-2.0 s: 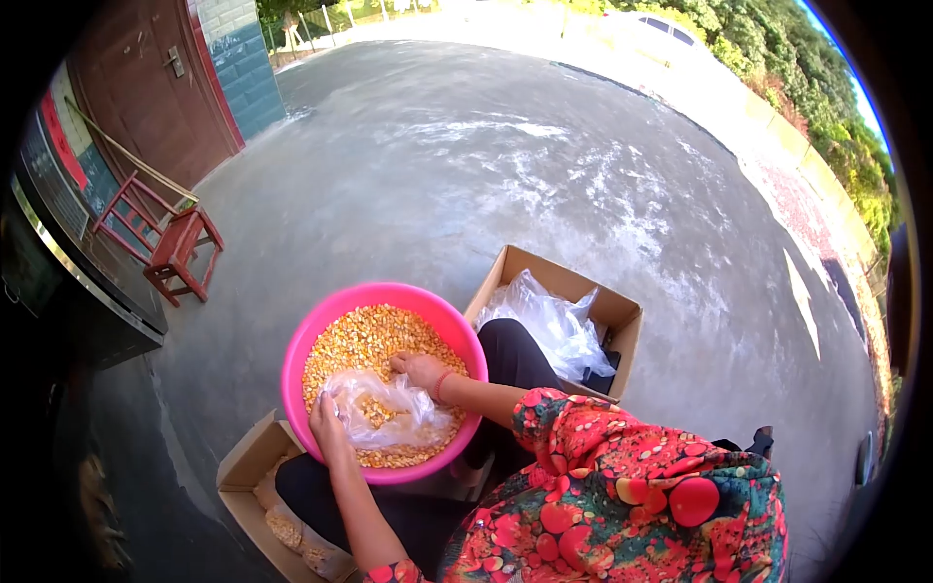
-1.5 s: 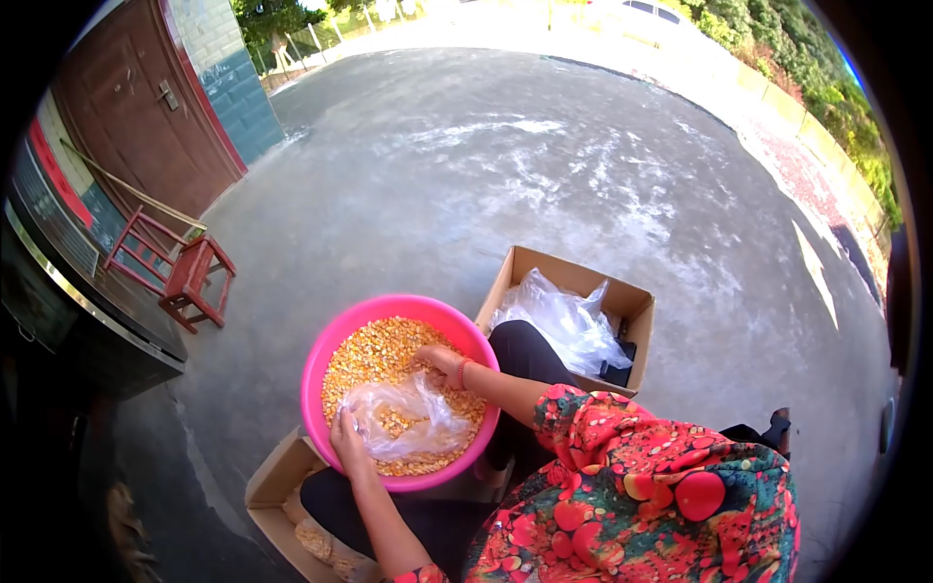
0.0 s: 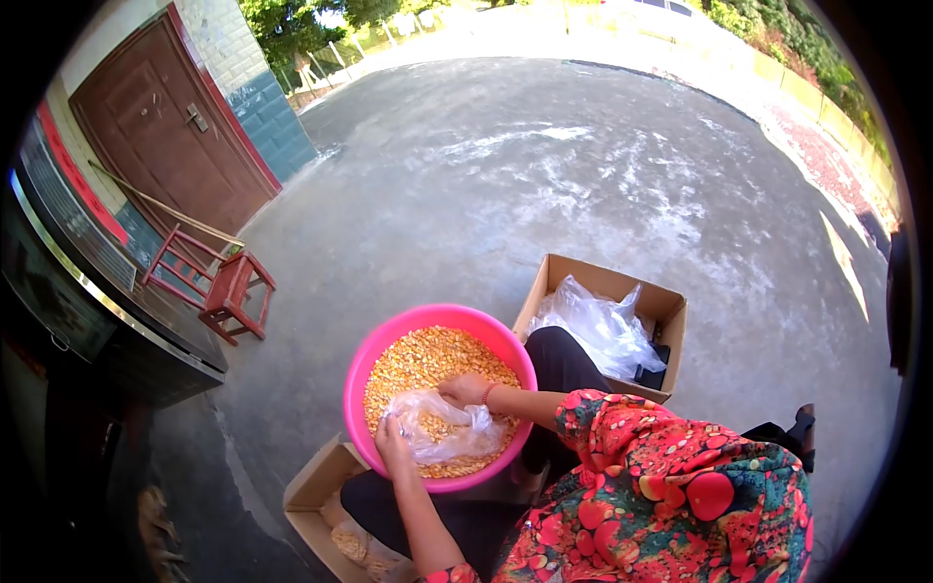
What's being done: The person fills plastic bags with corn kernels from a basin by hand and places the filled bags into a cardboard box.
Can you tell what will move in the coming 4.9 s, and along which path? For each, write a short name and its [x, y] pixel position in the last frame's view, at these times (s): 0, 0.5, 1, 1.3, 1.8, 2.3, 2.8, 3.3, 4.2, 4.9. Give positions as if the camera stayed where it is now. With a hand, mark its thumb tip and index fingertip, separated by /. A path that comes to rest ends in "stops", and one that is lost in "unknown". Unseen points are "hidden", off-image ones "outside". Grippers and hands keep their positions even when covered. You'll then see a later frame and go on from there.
right hand: [443, 396]/[444, 394] [426, 364]/[426, 372] [391, 410]/[392, 418] [407, 363]/[406, 371] [462, 384]/[452, 375] [456, 372]/[452, 371] [390, 378]/[385, 388] [396, 389]/[394, 392] [450, 373]/[453, 377] [409, 410]/[409, 410]

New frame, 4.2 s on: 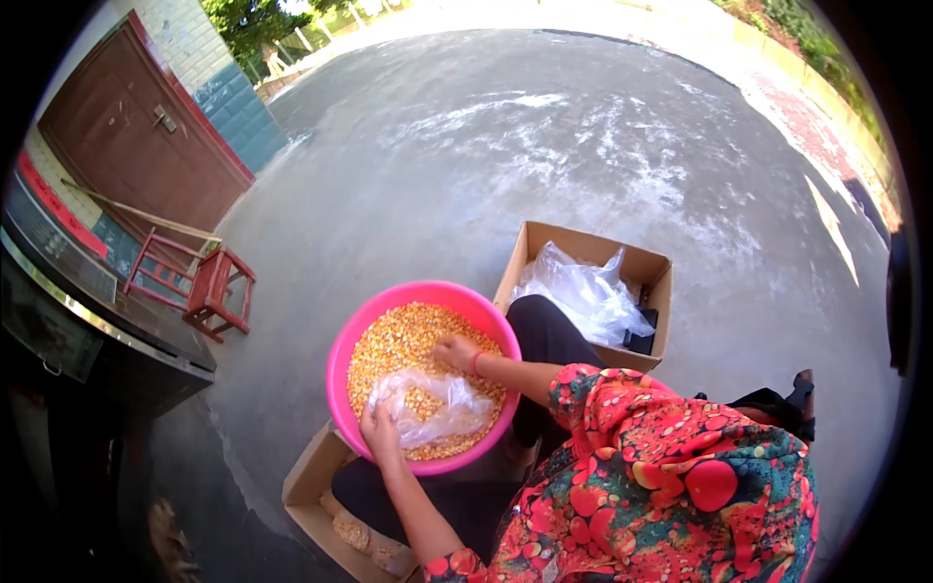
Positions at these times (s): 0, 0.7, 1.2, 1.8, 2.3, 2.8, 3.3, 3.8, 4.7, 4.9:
clear plastic bag with corn kernels: [426, 405] [420, 412] [404, 398] [394, 399] [396, 395] [393, 403] [399, 394] [400, 394] [395, 405] [395, 407]
left hand: [378, 401]/[383, 394] [370, 400]/[378, 393] [340, 408]/[348, 396] [334, 415]/[340, 404] [336, 412]/[341, 400] stops
right hand: [431, 350]/[434, 354] [390, 392]/[390, 392] [400, 356]/[406, 356] [437, 335]/[434, 330] [440, 350]/[441, 352] [364, 347]/[363, 358] [423, 333]/[418, 330] [445, 361]/[447, 357] [372, 363]/[370, 374] [374, 370]/[376, 383]

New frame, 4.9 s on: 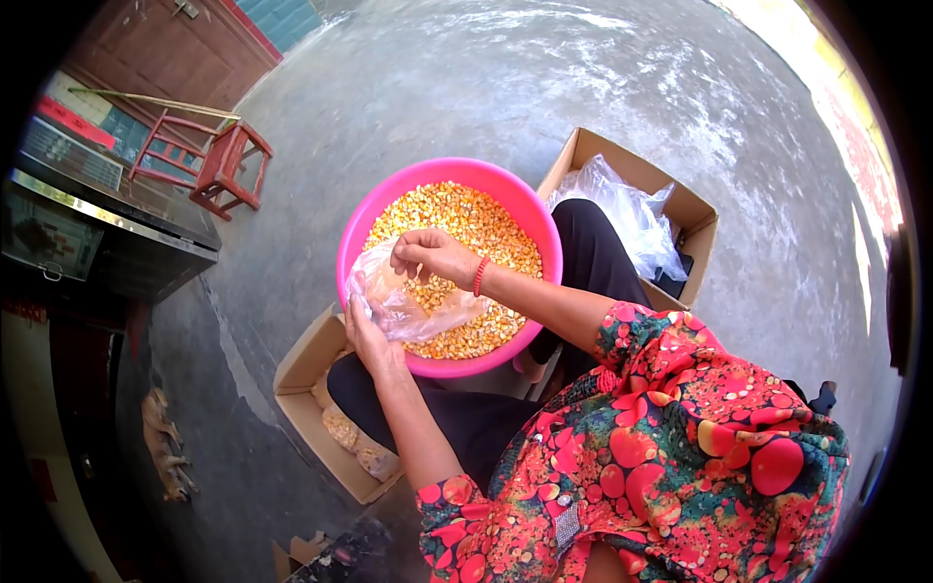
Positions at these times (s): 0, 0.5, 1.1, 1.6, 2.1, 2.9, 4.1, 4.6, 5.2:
right hand: [398, 251]/[397, 267] [479, 253]/[475, 248] [466, 217]/[468, 227] [390, 268]/[399, 276] [474, 236]/[473, 232] [473, 212]/[471, 225] [477, 260]/[472, 256] [477, 216]/[474, 232] [403, 219]/[400, 237]

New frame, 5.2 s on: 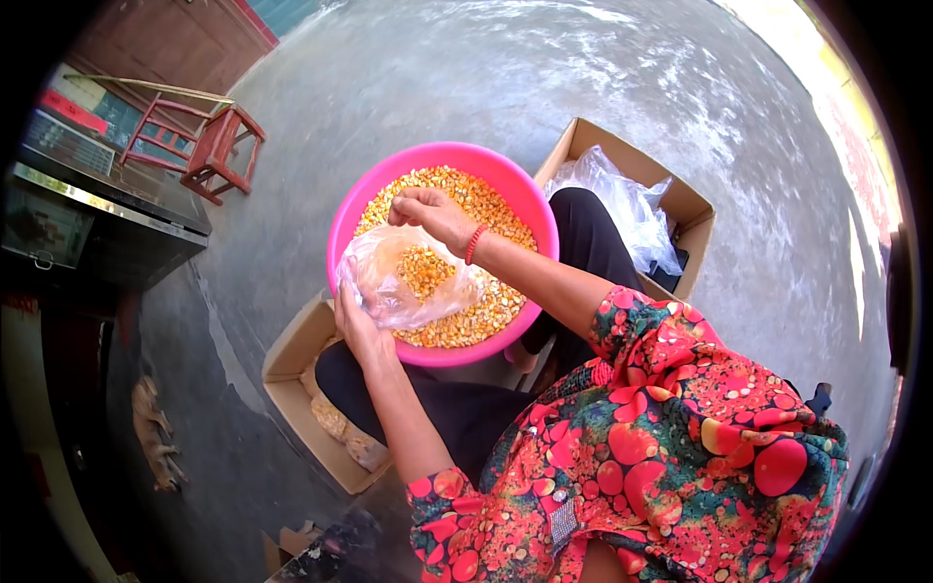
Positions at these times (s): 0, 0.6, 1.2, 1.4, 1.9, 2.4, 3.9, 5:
clear plastic bag with corn kernels: [410, 275] [414, 270] [413, 269] [413, 270] [413, 278] [416, 281] [486, 305] [433, 310]
left hand: [341, 279]/[350, 266] [345, 277]/[353, 266] [348, 280]/[355, 266] [345, 279]/[351, 264] [352, 279]/[358, 265] [358, 280]/[364, 268] [453, 356]/[376, 327] [422, 298]/[404, 268]
right hand: [396, 203]/[393, 221] [471, 250]/[466, 245] [462, 228]/[462, 238] [462, 231]/[465, 242] [385, 211]/[382, 227] [450, 266]/[440, 240] [471, 350]/[442, 349] [505, 313]/[475, 253]

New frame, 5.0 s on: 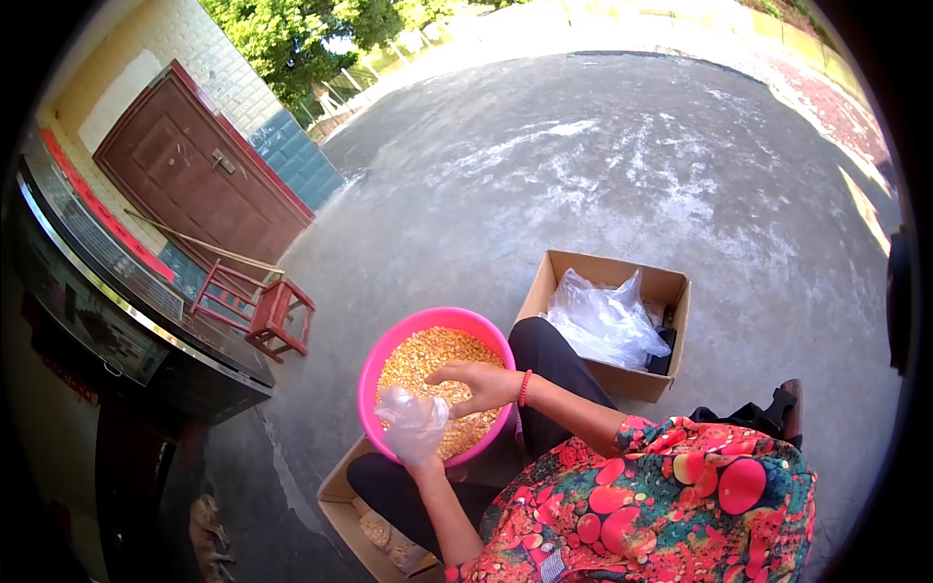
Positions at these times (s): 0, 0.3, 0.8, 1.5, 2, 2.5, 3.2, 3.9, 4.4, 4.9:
clear plastic bag with corn kernels: [417, 423] [378, 438] [398, 471] [370, 507] [324, 528] [295, 537] [375, 548] [382, 546] [387, 539] [387, 539]
left hand: [404, 414]/[397, 398] [389, 427]/[395, 411] [450, 434]/[444, 413] [479, 448]/[472, 423] [377, 462]/[408, 457] [300, 519]/[303, 519] [429, 530]/[418, 523] [425, 505]/[416, 506] [417, 504]/[415, 503] [366, 489]/[374, 486]
right hand: [454, 416]/[428, 381] [460, 441]/[435, 406] [476, 444]/[460, 428] [439, 443]/[429, 429] [450, 432]/[440, 457] [451, 408]/[447, 427] [469, 418]/[465, 422] [473, 419]/[470, 421] [482, 424]/[477, 424] [573, 294]/[570, 294]

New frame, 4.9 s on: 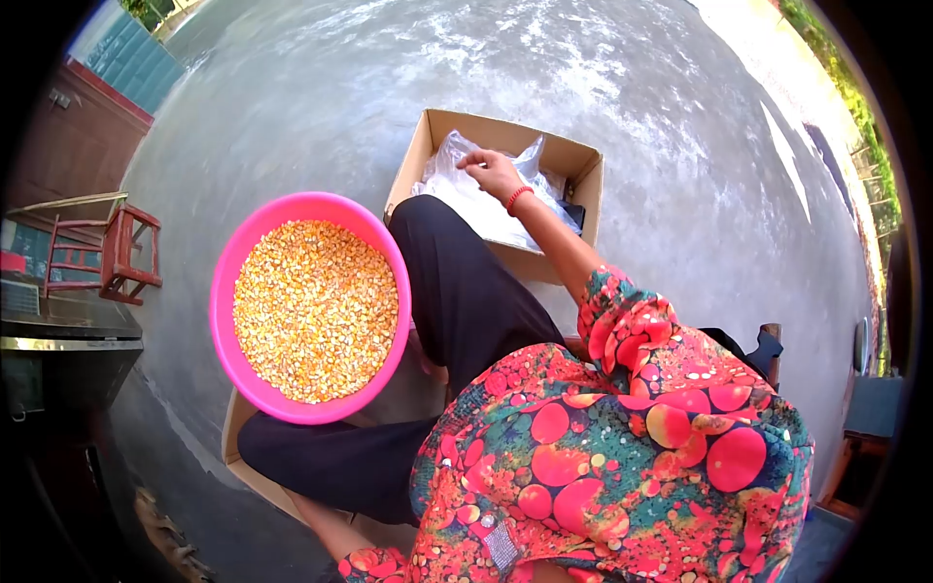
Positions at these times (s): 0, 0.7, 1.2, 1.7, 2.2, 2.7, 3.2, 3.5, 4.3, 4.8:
clear plastic bag: [488, 189] [512, 189] [372, 256] [373, 374] [292, 351] [318, 361] [313, 325] [312, 334] [266, 307] [304, 303]
left hand: [269, 448]/[275, 439] [215, 408]/[212, 396] [309, 323]/[238, 284] [314, 366]/[314, 342] [268, 396]/[264, 368] [279, 363]/[284, 357] [303, 365]/[291, 356] [294, 351]/[294, 346] [246, 338]/[245, 341] [279, 326]/[261, 317]
right hand: [466, 168]/[460, 168] [550, 151]/[545, 146] [414, 359]/[403, 376] [418, 424]/[408, 439] [346, 320]/[325, 301] [340, 366]/[307, 361] [346, 261]/[334, 267] [326, 359]/[317, 354] [277, 308]/[272, 299] [325, 375]/[312, 370]

